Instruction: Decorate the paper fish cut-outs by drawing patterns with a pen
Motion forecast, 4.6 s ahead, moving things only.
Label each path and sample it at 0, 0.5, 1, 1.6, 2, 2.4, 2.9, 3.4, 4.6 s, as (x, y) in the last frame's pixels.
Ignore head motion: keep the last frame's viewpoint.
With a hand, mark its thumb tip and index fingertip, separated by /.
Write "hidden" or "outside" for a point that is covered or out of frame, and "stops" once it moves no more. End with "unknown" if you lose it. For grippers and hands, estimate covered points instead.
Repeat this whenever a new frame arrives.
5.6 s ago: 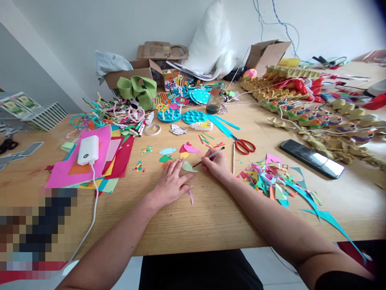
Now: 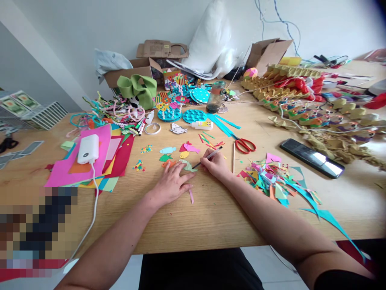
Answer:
black pen: (207, 157) (207, 157) (210, 154) (210, 152) (207, 163) (205, 168) (213, 150) (209, 154) (208, 155)
left hand: (191, 186)/(195, 174) (191, 186)/(194, 175) (193, 185)/(194, 174) (193, 186)/(196, 174) (173, 170)/(183, 166) (174, 175)/(185, 171) (185, 185)/(196, 178) (192, 186)/(195, 175) (193, 187)/(194, 173)
right hand: (201, 160)/(204, 161) (201, 160)/(204, 161) (201, 155)/(205, 155) (201, 154)/(204, 155) (199, 163)/(197, 164) (198, 170)/(194, 171) (204, 149)/(205, 154) (201, 157)/(205, 157) (199, 157)/(204, 159)

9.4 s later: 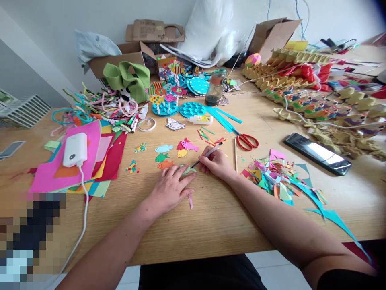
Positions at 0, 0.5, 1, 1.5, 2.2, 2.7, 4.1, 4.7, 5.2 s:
black pen: (206, 155) (206, 156) (210, 162) (206, 166) (203, 165) (207, 161) (209, 153) stops
left hand: (192, 190)/(195, 175) (192, 190)/(195, 176) (192, 188)/(195, 176) (192, 187)/(191, 169) (193, 190)/(194, 175) (192, 186)/(188, 179) (184, 179)/(185, 177) (187, 181)/(188, 173) (177, 171)/(180, 169)
right hand: (197, 159)/(203, 159) (197, 158)/(204, 159) (200, 161)/(194, 159) (197, 165)/(192, 166) (195, 164)/(188, 163) (198, 161)/(192, 159) (201, 152)/(200, 156) (202, 158)/(205, 157) (202, 159)/(205, 158)

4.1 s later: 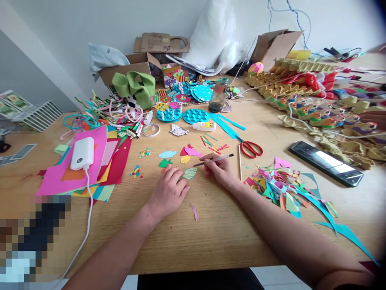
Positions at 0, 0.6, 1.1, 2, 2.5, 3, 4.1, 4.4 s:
black pen: (213, 160) (213, 161) (213, 161) (214, 160) (203, 167) (205, 165) (202, 167) (201, 167)
left hand: (187, 186)/(188, 183) (190, 187)/(191, 179) (180, 177)/(183, 175) (180, 181)/(183, 178) (181, 179)/(183, 180) stops
right hand: (204, 159)/(204, 162) (205, 165)/(208, 164) (205, 165)/(208, 164) (203, 163)/(206, 163) (194, 169)/(199, 170) (197, 165)/(202, 168) (194, 168)/(200, 170) (193, 169)/(198, 171)

